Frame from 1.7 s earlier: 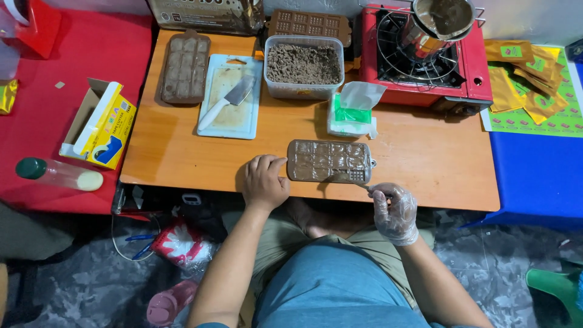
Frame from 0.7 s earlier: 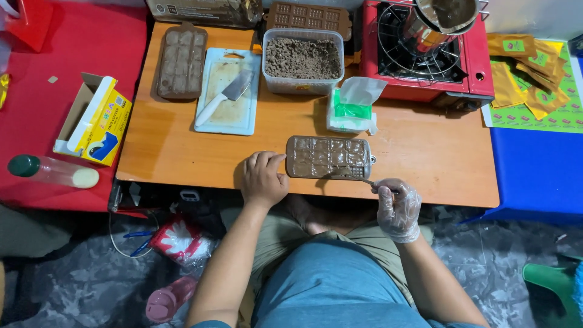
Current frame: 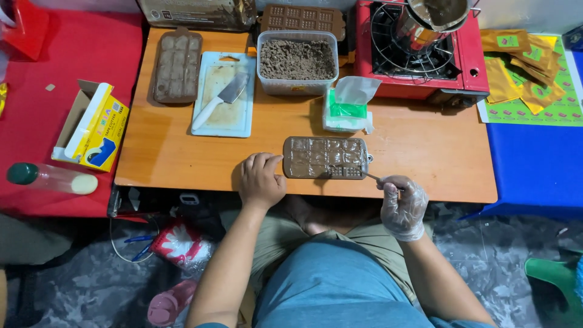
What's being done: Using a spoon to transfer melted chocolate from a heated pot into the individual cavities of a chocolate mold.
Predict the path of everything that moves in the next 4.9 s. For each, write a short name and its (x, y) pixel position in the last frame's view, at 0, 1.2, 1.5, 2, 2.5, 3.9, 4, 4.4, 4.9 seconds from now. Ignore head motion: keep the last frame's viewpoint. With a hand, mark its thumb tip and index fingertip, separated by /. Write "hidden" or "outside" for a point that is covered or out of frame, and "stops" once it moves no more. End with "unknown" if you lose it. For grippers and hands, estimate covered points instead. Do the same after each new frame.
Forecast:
metal spoon: (366, 174) (493, 7) outside outside outside outside outside outside outside
left hand: (275, 174)/(279, 157) (278, 166)/(282, 149) (276, 168)/(280, 148) (272, 176)/(279, 155) (274, 163)/(277, 157) (274, 162)/(278, 154) (278, 162)/(281, 155) stops
right hand: (389, 181)/(386, 181) (553, 12)/(536, 14) outside outside outside outside outside outside outside

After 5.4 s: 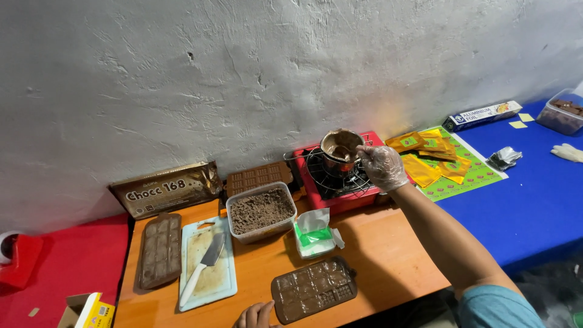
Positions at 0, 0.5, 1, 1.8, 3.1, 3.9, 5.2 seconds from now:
metal spoon: (354, 151) (358, 151) (353, 160) (354, 162) (357, 164) (358, 162) (364, 156)
left hand: (279, 317)/(270, 302) (268, 326)/(269, 304) stops
right hand: (359, 152)/(359, 150) (365, 157)/(363, 148) (362, 171)/(364, 164) (369, 173)/(376, 185) (370, 175)/(376, 185) (372, 172)/(376, 183) (377, 171)/(374, 176)

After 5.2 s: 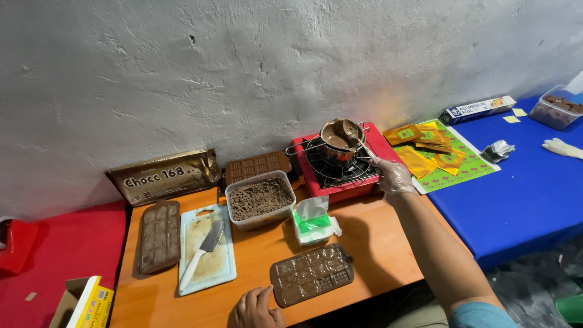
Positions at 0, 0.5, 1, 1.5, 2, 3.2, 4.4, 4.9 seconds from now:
metal spoon: (363, 146) (360, 145) (354, 134) (345, 137) (341, 137) (339, 139) (351, 129) (361, 123)
right hand: (376, 161)/(373, 165) (371, 155)/(373, 159) (355, 129)/(360, 131) (347, 131)/(354, 137) (343, 134)/(348, 139) (341, 133)/(350, 139) (354, 115)/(357, 120) (378, 111)/(374, 115)

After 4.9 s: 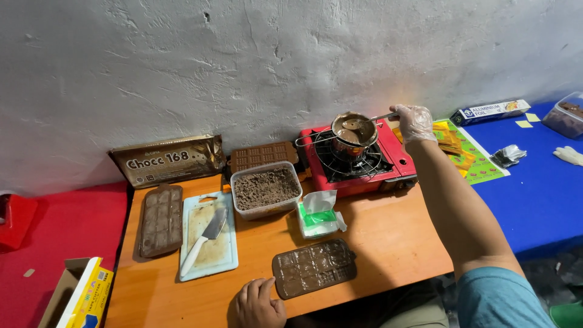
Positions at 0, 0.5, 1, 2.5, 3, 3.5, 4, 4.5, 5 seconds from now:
metal spoon: (375, 118) (361, 128) (356, 128) (358, 131) (356, 129) (354, 131) (358, 130) stops
left hand: (270, 302)/(270, 278) (269, 302)/(270, 278) (270, 302)/(270, 278) (269, 301)/(269, 278) (269, 301)/(269, 277) (269, 301)/(269, 278) (268, 301)/(269, 279) (266, 299)/(264, 270) (298, 150)/(299, 132)
right hand: (395, 107)/(390, 111) (362, 120)/(371, 128) (358, 119)/(361, 125) (358, 123)/(362, 126) (357, 123)/(358, 124) (356, 127)/(359, 131) (361, 124)/(366, 131) (365, 123)/(373, 129) (364, 125)/(365, 126)

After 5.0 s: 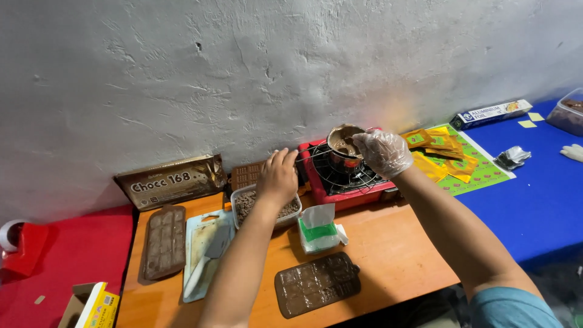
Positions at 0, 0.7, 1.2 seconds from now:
metal spoon: (354, 142) (359, 137) (362, 124)
small metal melting pot with wire handle: (347, 141) (350, 140) (351, 124)
left hand: (294, 168)/(294, 150) (317, 156)/(312, 147) (315, 145)/(309, 133)
right hand: (357, 140)/(359, 141) (362, 136)/(365, 139) (366, 126)/(367, 126)

